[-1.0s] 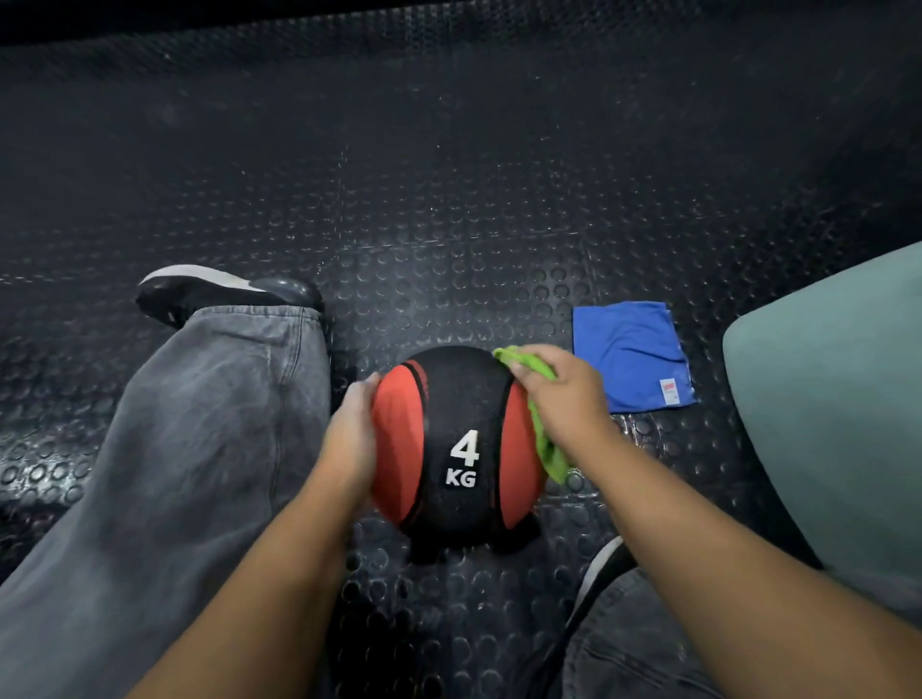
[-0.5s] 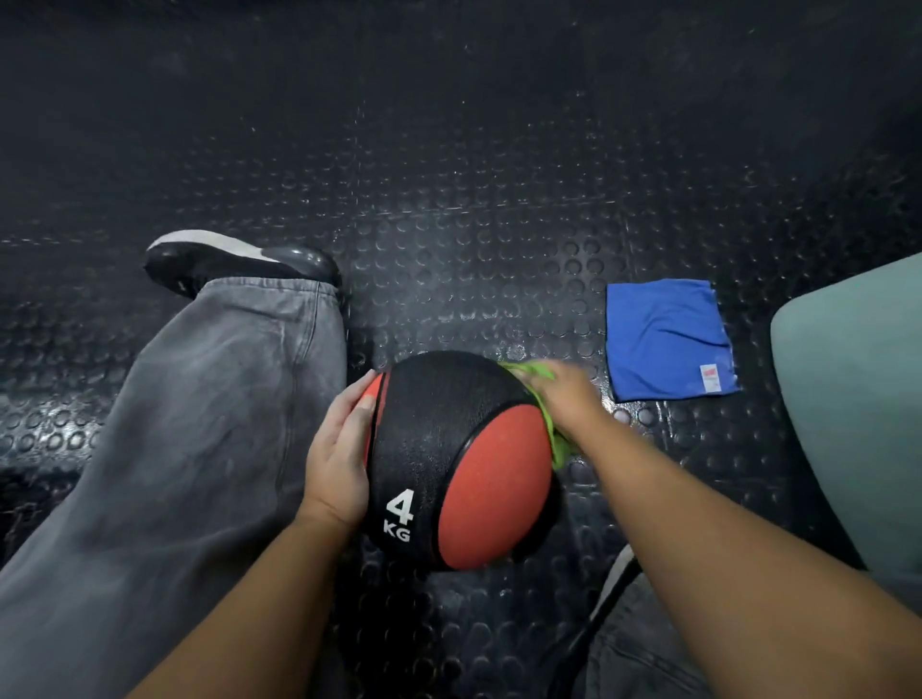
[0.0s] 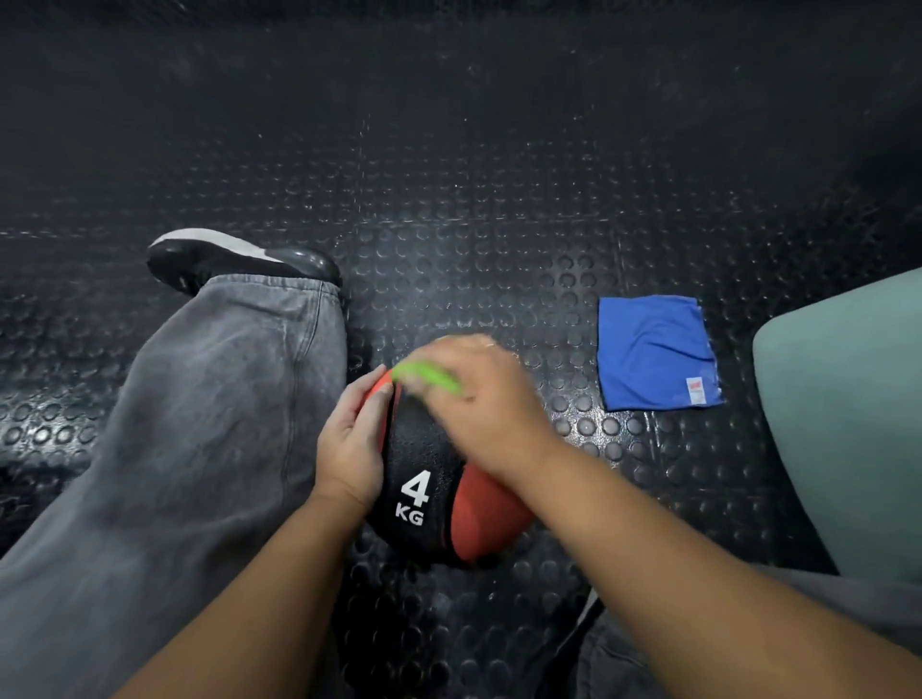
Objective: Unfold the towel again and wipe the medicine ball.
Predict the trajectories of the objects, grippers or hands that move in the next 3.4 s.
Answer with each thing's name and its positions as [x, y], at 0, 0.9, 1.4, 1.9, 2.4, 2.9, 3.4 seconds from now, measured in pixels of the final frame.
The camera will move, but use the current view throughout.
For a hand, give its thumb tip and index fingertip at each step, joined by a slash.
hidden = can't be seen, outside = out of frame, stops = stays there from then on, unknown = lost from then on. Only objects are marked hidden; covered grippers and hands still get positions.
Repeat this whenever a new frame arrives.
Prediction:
red and black 4 kg medicine ball: [452, 468] [452, 426] [507, 382] [494, 395] [471, 382] [476, 350] [487, 337]
green towel: [429, 376] [442, 381] [560, 334] [592, 417] [569, 409] [588, 358] [661, 330]
left hand: [383, 394]/[389, 375] [406, 350]/[388, 345] [521, 285]/[514, 281] [452, 325]/[437, 296] [413, 343]/[389, 333] [442, 296]/[421, 256] [488, 288]/[470, 250]
right hand: [405, 387]/[399, 375] [467, 417]/[422, 381] [554, 367]/[552, 332] [592, 377]/[583, 376] [557, 333]/[549, 336] [610, 306]/[596, 307] [623, 342]/[655, 307]

